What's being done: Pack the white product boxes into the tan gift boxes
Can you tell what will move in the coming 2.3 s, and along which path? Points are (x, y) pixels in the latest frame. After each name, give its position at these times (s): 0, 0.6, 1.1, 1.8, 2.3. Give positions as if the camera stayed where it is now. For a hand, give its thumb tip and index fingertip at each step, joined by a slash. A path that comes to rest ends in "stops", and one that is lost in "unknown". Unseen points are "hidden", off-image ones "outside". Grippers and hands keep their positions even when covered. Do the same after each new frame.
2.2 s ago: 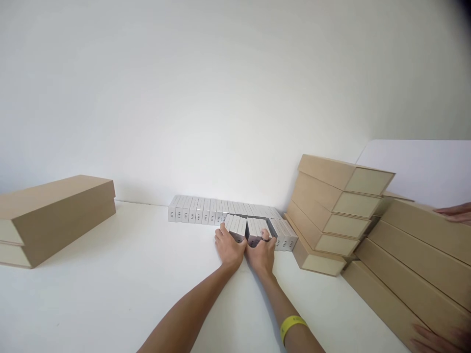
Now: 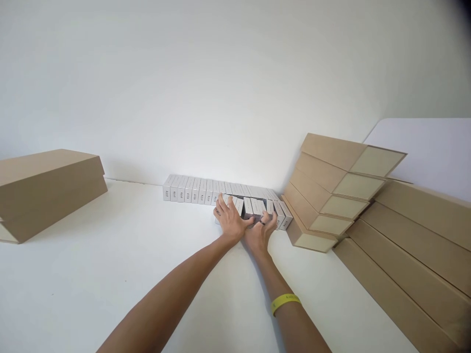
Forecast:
left hand: (249, 216)/(231, 197) (244, 216)/(227, 199) (246, 214)/(222, 202) stops
right hand: (248, 219)/(263, 211) (249, 215)/(272, 212) (253, 213)/(271, 211) (248, 216)/(276, 214) (256, 212)/(273, 211)

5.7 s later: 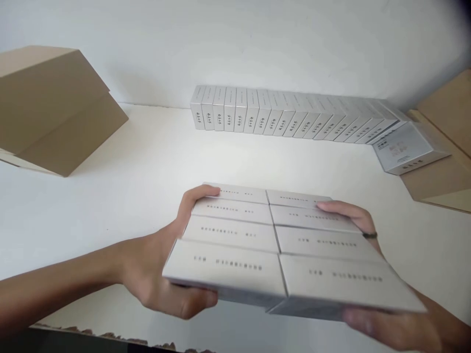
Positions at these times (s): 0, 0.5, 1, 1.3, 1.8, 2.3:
stack of white product boxes: (224, 240) (133, 191) (96, 162) (102, 151) (101, 151) (60, 161)
stack of white product boxes: (327, 255) (228, 200) (162, 158) (161, 149) (185, 132) (174, 124)
left hand: (200, 300)/(224, 196) (93, 148)/(143, 159) (57, 127)/(102, 137) (60, 117)/(104, 132) (63, 116)/(92, 141) outside
right hand: (340, 299)/(323, 203) (224, 166)/(213, 162) (149, 128)/(157, 138) (143, 119)/(160, 130) (174, 99)/(188, 111) (170, 86)/(185, 104)

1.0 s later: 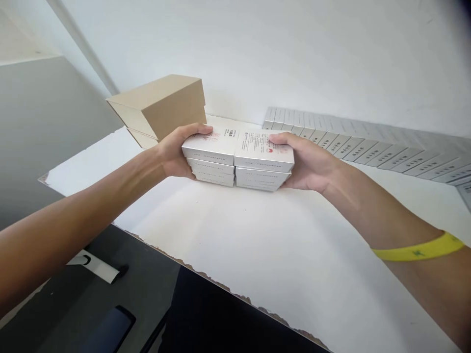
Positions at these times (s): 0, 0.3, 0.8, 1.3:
stack of white product boxes: (263, 159) (255, 153) (281, 143) (270, 137)
left hand: (212, 129)/(218, 138) (207, 123)/(213, 134) (209, 123)/(206, 140) (180, 148)/(162, 143)
right hand: (266, 138)/(262, 145) (256, 130)/(256, 139) (287, 121)/(285, 129) (285, 112)/(282, 124)

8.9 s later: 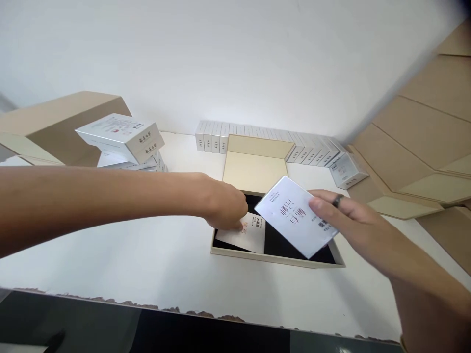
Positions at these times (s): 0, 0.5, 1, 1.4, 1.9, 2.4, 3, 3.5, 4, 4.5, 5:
white product box: (296, 217) (285, 204) (237, 232) (235, 229) (240, 242) stops
white product box: (120, 143) (120, 143) (120, 143) (120, 143) (137, 141) hidden hidden (288, 249) hidden hidden hidden
white product box: (118, 130) (118, 130) (118, 130) (118, 130) (133, 128) (246, 218) (382, 265) (355, 257) (328, 228) (301, 244) (307, 247)
right hand: (304, 195)/(295, 202) (294, 179)/(295, 197) (242, 215)/(240, 200) (246, 257)/(244, 192) (264, 236)/(265, 198) (266, 204)/(261, 199) (419, 262)/(358, 243) (388, 266)/(349, 268) (294, 255)/(283, 255) unknown

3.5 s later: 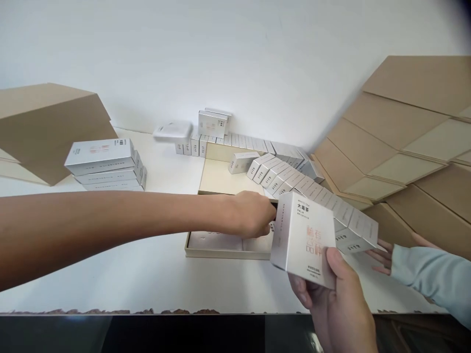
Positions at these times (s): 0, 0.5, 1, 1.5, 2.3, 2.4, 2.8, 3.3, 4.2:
white product box: (305, 240) (284, 217) (269, 237) (273, 238) (269, 235) stops
long row of white product boxes: (316, 196) (316, 196) (316, 196) (316, 196) (316, 196) (316, 196) (307, 197) (306, 196) (311, 196)
left hand: (266, 228)/(265, 225) (301, 259)/(272, 216) (295, 256)/(270, 224) (267, 272)/(263, 240) (254, 166)/(239, 155) (254, 163)/(242, 153) (257, 156)/(251, 155) (255, 164)/(248, 166) (269, 155)/(254, 157)
right hand: (324, 243)/(301, 250) (257, 240)/(252, 244) unknown

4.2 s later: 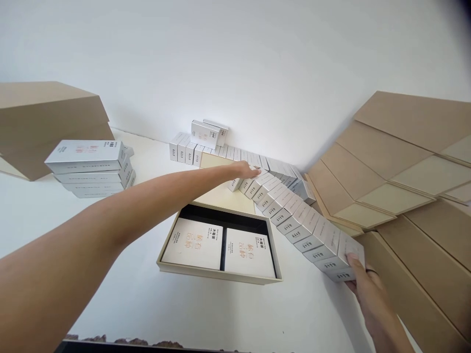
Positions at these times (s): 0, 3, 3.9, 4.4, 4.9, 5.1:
tan gift box with hinged lid: (222, 227) (222, 224) (231, 244) (224, 227) stops
long row of white product boxes: (297, 218) (324, 240) (319, 241) (315, 241) (308, 233) (308, 233)
left hand: (262, 171)/(247, 171) (208, 159)/(214, 157) (157, 262)/(179, 259) (195, 189)/(188, 191) (209, 310)/(221, 251) (210, 294)/(224, 245)

